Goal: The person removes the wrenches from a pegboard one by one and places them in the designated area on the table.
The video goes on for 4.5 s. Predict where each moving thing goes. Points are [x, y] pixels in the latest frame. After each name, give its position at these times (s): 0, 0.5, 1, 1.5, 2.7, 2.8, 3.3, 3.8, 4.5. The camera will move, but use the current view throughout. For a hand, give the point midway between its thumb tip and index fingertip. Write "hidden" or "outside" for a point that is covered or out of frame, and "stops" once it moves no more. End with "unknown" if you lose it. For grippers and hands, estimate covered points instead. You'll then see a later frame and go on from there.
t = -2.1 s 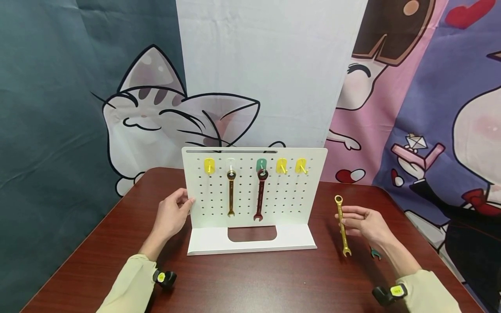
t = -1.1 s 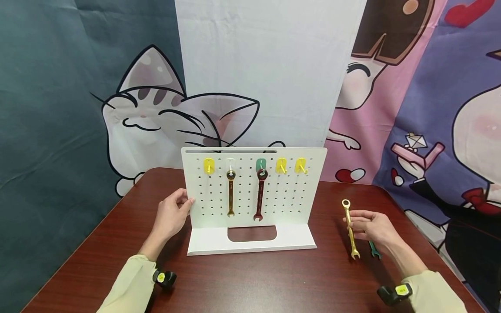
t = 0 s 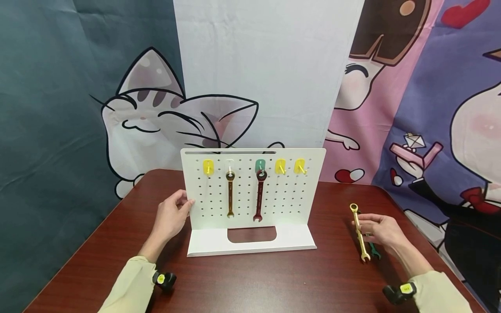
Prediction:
right hand: [357, 224] [361, 226] [361, 228] [360, 229] [360, 229] [360, 229] [359, 230] [362, 227] [352, 214]

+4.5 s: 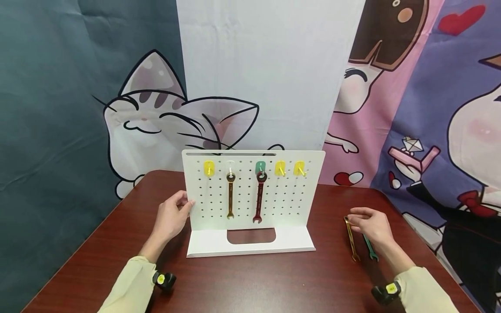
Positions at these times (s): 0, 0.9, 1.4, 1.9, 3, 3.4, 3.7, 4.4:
right hand: [350, 216] [319, 209] [306, 208] [299, 205] [281, 200] [276, 196] [270, 196] [264, 196]

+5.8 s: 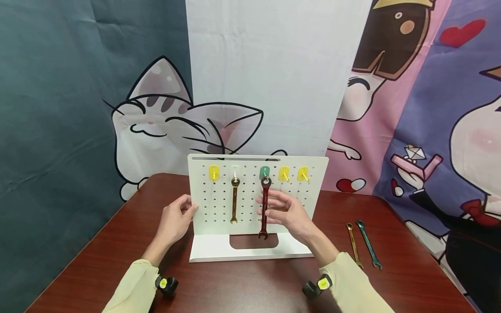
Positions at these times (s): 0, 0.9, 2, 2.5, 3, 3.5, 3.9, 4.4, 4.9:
red wrench: [265, 208] [267, 214] [269, 213] [276, 215] [287, 220] [299, 226] [304, 227] [311, 229] [317, 231]
right hand: [262, 203] [262, 207] [265, 206] [273, 208] [284, 212] [297, 218] [302, 220] [308, 221] [314, 223]

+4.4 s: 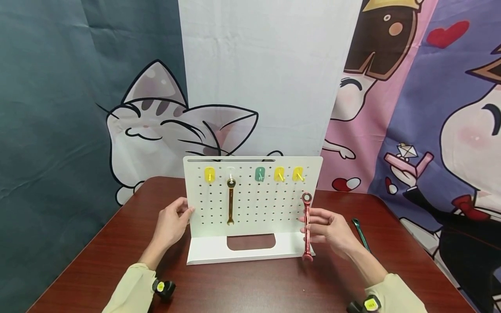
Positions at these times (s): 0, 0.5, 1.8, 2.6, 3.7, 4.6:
red wrench: [307, 228] [313, 230] [329, 235] [340, 239] [342, 243] [342, 245]
right hand: [304, 220] [310, 222] [325, 224] [336, 230] [341, 235] [343, 235]

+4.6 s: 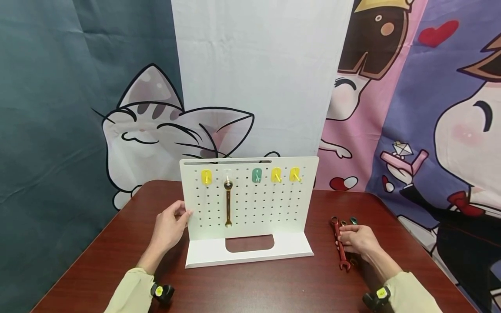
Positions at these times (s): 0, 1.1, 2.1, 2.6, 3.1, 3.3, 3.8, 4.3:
right hand: [341, 234] [341, 235] [336, 220] [316, 217] [298, 216] [291, 215] [278, 213] [267, 209]

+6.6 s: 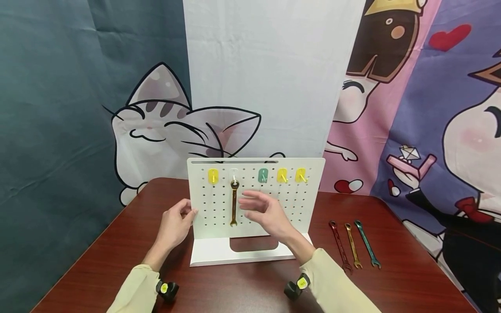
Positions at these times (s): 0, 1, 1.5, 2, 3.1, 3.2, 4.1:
larger gold wrench: [234, 203] [232, 206] [232, 211] [234, 213] stops
right hand: [241, 205] [233, 203] stops

